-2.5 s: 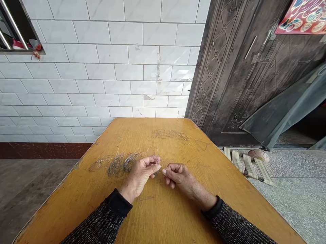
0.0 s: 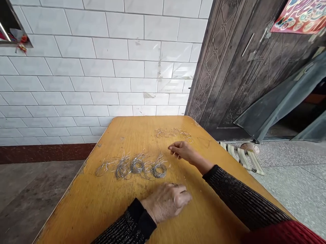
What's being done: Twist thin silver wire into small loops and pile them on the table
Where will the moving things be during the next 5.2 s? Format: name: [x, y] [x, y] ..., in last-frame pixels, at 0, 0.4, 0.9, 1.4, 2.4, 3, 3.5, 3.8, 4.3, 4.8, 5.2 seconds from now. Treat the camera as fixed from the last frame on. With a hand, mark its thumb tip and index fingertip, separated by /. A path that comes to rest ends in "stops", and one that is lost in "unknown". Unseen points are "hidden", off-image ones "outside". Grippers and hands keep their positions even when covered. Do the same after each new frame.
thin silver wire strand: hidden hidden hidden [170, 163] [185, 144] [179, 155] [177, 159] [174, 159] [173, 158] [178, 162] [176, 162]
left hand: [186, 200]/[187, 202] [188, 200]/[184, 203] [179, 182]/[179, 183] [165, 173]/[165, 174] [164, 170]/[164, 170] [175, 157]/[174, 159] [175, 161]/[177, 166] [174, 160]/[175, 164] [171, 159]/[172, 162] [179, 164]/[176, 163] [179, 166]/[176, 164]
right hand: [169, 149]/[170, 151] [170, 161]/[173, 166] [174, 159]/[173, 162] [176, 169]/[174, 171] [193, 151]/[192, 153] [184, 155]/[180, 151] [182, 158]/[181, 161] [180, 160]/[175, 161] [182, 160]/[176, 157] [184, 159]/[179, 156] [179, 161]/[178, 163]

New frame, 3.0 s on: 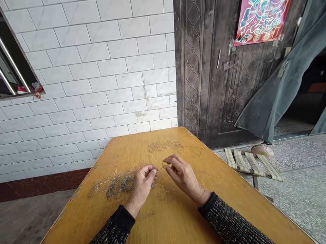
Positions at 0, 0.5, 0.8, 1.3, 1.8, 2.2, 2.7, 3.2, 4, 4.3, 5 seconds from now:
thin silver wire strand: [161, 168] [161, 172] [159, 172] [158, 172] [163, 175] [161, 175] [160, 173] [160, 175] stops
left hand: [157, 170]/[158, 172] [158, 174]/[161, 179] [157, 174]/[160, 178] [154, 172]/[157, 176] [161, 177]/[161, 177] [160, 178]/[160, 177] [159, 177]/[159, 175] [158, 176]/[159, 177] [157, 173]/[157, 170] [157, 174]/[159, 173] [155, 173]/[156, 179]
right hand: [165, 166]/[162, 163] [166, 170]/[165, 174] [165, 173]/[161, 175] [167, 172]/[162, 170] [169, 171]/[166, 169] [165, 174]/[166, 177] [166, 175]/[166, 179] [164, 177]/[164, 181] [163, 176]/[163, 179] [163, 176]/[163, 179] [161, 175]/[160, 177]

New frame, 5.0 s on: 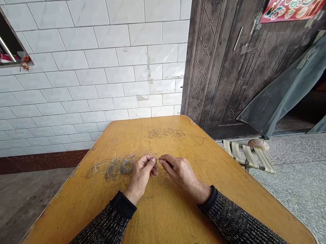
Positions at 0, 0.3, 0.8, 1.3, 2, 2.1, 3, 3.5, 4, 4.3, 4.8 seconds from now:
thin silver wire strand: [158, 159] [160, 156] [158, 150] [158, 154] [158, 158] [156, 156] [161, 162] [166, 164] [166, 167] [165, 166] [162, 170]
left hand: [156, 159]/[156, 164] [153, 158]/[152, 163] [154, 159]/[154, 164] [156, 161]/[156, 166] [157, 161]/[156, 164] [153, 158]/[152, 160] [162, 168]/[160, 170] [163, 170]/[160, 176] [166, 172]/[165, 178] [163, 168]/[163, 174] [162, 171]/[159, 178]
right hand: [162, 161]/[160, 163] [167, 155]/[165, 156] [166, 153]/[160, 148] [162, 162]/[161, 165] [161, 161]/[160, 161] [160, 161]/[158, 157] [167, 153]/[165, 147] [172, 147]/[169, 140] [172, 150]/[168, 139] [173, 152]/[167, 138] [169, 163]/[157, 164]

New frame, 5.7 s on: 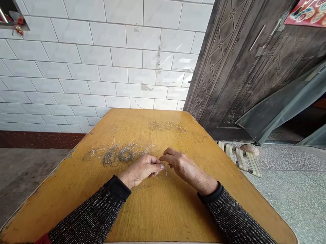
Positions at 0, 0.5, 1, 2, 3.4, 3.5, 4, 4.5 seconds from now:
thin silver wire strand: [164, 167] [166, 170] [166, 163] stops
left hand: [166, 167]/[158, 172] [168, 170]/[162, 177] [166, 167]/[161, 174] [164, 161]/[160, 168] [165, 160]/[164, 165] [165, 159]/[164, 164] [165, 164]/[163, 167] [166, 167]/[165, 169]
right hand: [168, 161]/[161, 166] [164, 159]/[155, 148] [163, 154]/[162, 152] [164, 152]/[162, 148] [165, 150]/[165, 152] [165, 150]/[165, 152] [165, 152]/[164, 155] [169, 154]/[163, 155]

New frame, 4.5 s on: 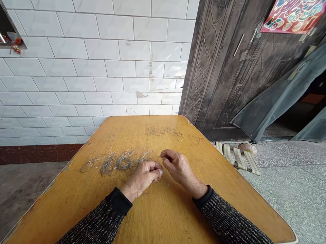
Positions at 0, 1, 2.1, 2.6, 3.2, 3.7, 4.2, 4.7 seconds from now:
thin silver wire strand: [163, 166] [159, 160] [163, 156] [151, 134] hidden hidden hidden hidden
left hand: [164, 172]/[163, 175] [156, 161]/[157, 159] [160, 166]/[164, 166] [168, 194]/[170, 196] [169, 194]/[170, 197] [173, 205]/[173, 205] [176, 204]/[175, 206] [176, 204]/[177, 206]
right hand: [166, 159]/[160, 160] [160, 157]/[165, 165] [165, 151]/[169, 159] [153, 132]/[152, 134] unknown

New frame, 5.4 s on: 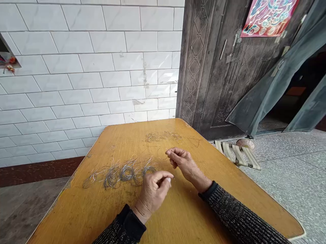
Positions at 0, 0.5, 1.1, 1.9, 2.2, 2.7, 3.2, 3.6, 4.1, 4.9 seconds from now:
thin silver wire strand: [162, 156] [160, 165] [160, 162] [158, 163] [154, 149] [160, 157] [157, 147] [158, 145] [160, 152] [159, 148]
left hand: [168, 179]/[173, 180] [157, 163]/[159, 162] [157, 165]/[159, 166] [157, 165]/[158, 167] [150, 158]/[150, 161] [158, 163]/[158, 163] [153, 160]/[153, 158] [156, 162]/[155, 159] stops
right hand: [167, 152]/[169, 158] [162, 165]/[164, 172] [162, 163]/[164, 165] [164, 166]/[161, 168] [165, 158]/[164, 159] [165, 156]/[164, 159] [167, 156]/[166, 159] [169, 152]/[169, 152] [165, 156]/[164, 156] [166, 155]/[165, 159]

